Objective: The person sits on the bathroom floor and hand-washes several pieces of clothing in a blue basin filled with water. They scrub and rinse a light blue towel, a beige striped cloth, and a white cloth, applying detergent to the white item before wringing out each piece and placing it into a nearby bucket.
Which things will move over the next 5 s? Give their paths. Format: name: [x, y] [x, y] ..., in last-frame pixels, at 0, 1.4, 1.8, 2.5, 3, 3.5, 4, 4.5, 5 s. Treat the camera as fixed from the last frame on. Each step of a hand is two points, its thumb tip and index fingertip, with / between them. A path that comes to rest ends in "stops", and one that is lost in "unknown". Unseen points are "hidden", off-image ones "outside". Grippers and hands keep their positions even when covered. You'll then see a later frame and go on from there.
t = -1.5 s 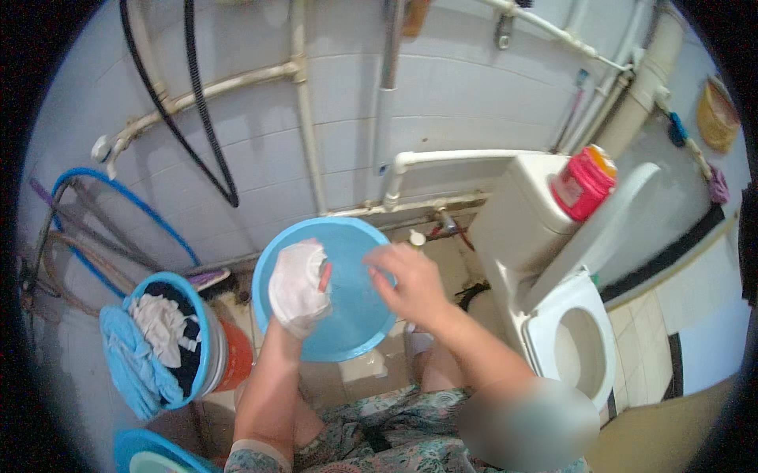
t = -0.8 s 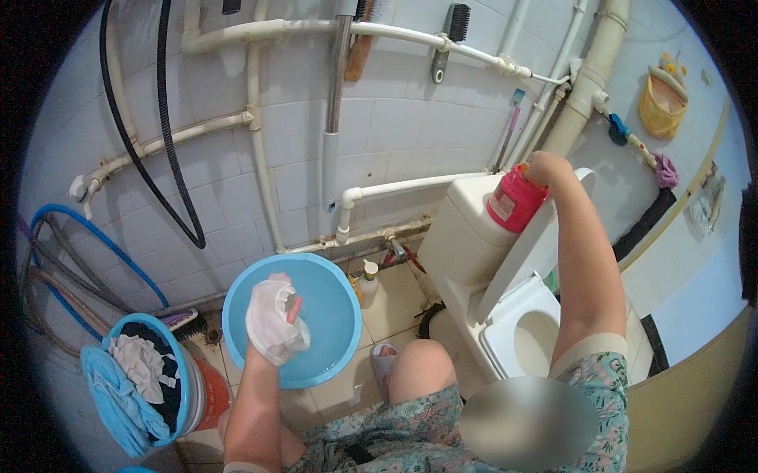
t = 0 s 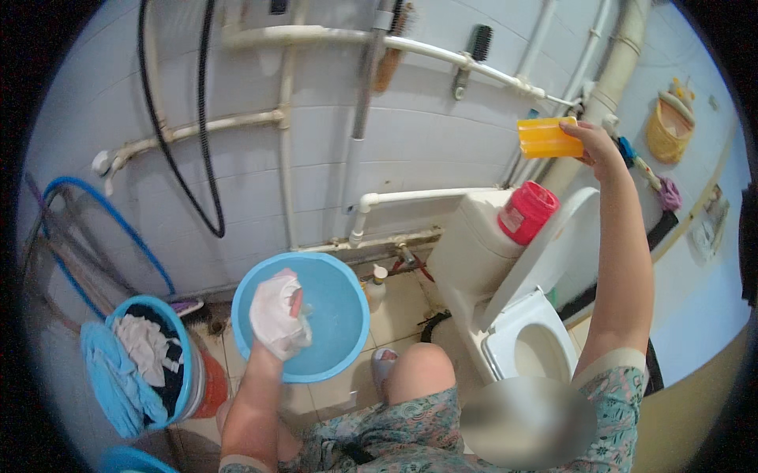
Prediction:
small white cloth: [278, 315] [298, 348] [303, 353] [301, 317] [287, 311] [287, 338] [285, 324] [296, 326] [294, 326]
orange soap bar: [548, 137] [286, 290] [286, 294] [266, 359] [269, 349] [288, 326] [465, 219] [550, 173] [543, 193]
left hand: [307, 300]/[304, 294] [293, 305]/[307, 290] [291, 310]/[312, 295] [279, 314]/[295, 301] [270, 310]/[292, 297] [281, 303]/[298, 295] [293, 300]/[293, 283] [322, 315]/[311, 288] [303, 304]/[301, 285]
right hand: [558, 126]/[559, 130] [286, 318]/[286, 275] [284, 321]/[286, 280] [275, 361]/[264, 324] [278, 354]/[268, 315] [293, 342]/[289, 303] [465, 213]/[455, 206] [564, 178]/[547, 155] [551, 185]/[540, 176]

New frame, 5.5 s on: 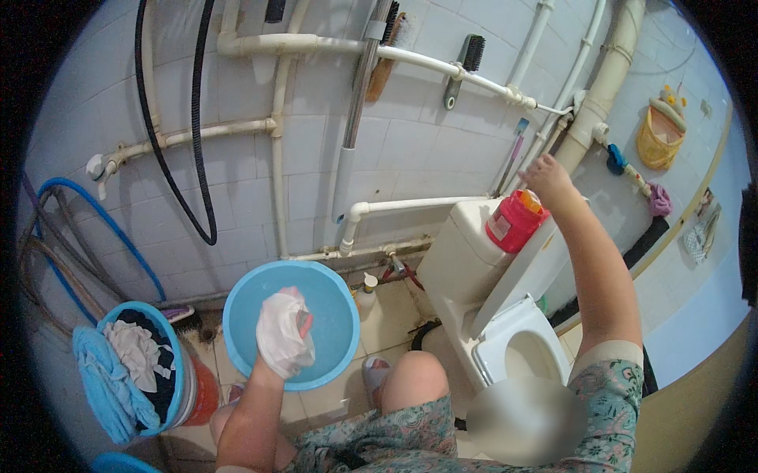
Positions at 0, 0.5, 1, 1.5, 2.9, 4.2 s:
small white cloth: [284, 335] [284, 353] [292, 356] [315, 334] [307, 333] hidden
left hand: [293, 314]/[289, 294] [279, 313]/[292, 289] [296, 330]/[310, 332] [310, 324]/[313, 313] [287, 311]/[308, 314] [288, 313]/[306, 316]
right hand: [536, 187]/[522, 172] [276, 340]/[267, 305] [291, 323]/[294, 332] [322, 291]/[319, 298] [304, 286]/[309, 287] [286, 316]/[293, 316]

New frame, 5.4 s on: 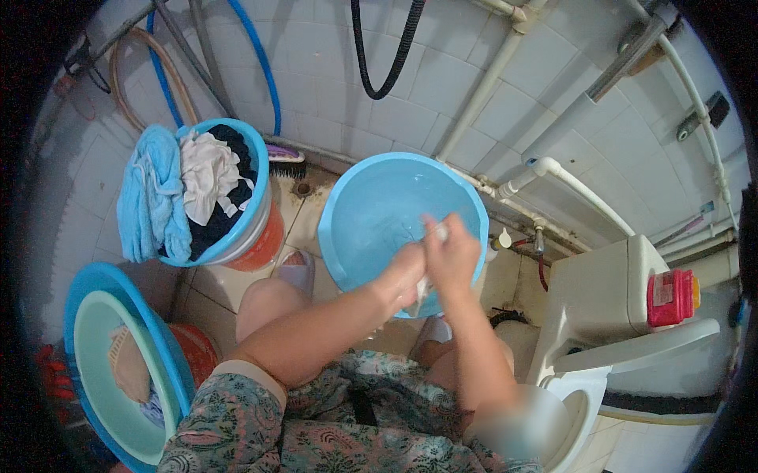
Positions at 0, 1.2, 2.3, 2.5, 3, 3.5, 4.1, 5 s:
small white cloth: [429, 263] [408, 242] [420, 241] [413, 237] [414, 260] [401, 238] [418, 259] [425, 241]
left hand: [432, 226]/[449, 240] [410, 206]/[413, 207] [412, 206]/[411, 200] [413, 198]/[419, 213] [406, 218]/[427, 234] [403, 201]/[417, 219] [407, 209]/[430, 228] [424, 210]/[433, 213]
right hand: [419, 228]/[435, 231] [431, 249]/[438, 220] [450, 228]/[458, 223] [417, 243]/[422, 247] [415, 229]/[422, 242] [399, 246]/[407, 252] [448, 211]/[448, 224] [462, 217]/[444, 221]

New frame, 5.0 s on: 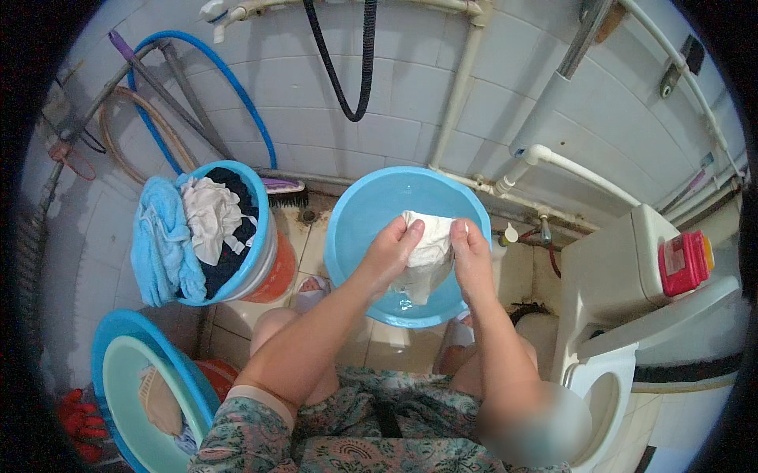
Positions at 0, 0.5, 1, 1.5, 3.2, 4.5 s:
small white cloth: [426, 252] [422, 271] [417, 260] [409, 249] [413, 286] [428, 281]
left hand: [420, 222]/[431, 223] [416, 231]/[431, 236] [414, 221]/[426, 227] [413, 229]/[427, 239] [413, 233]/[431, 245] [425, 240]/[441, 253]
right hand: [459, 222]/[443, 229] [424, 238]/[435, 248] [442, 229]/[428, 231] [416, 246]/[418, 253] [413, 246]/[421, 259] [425, 236]/[434, 252]

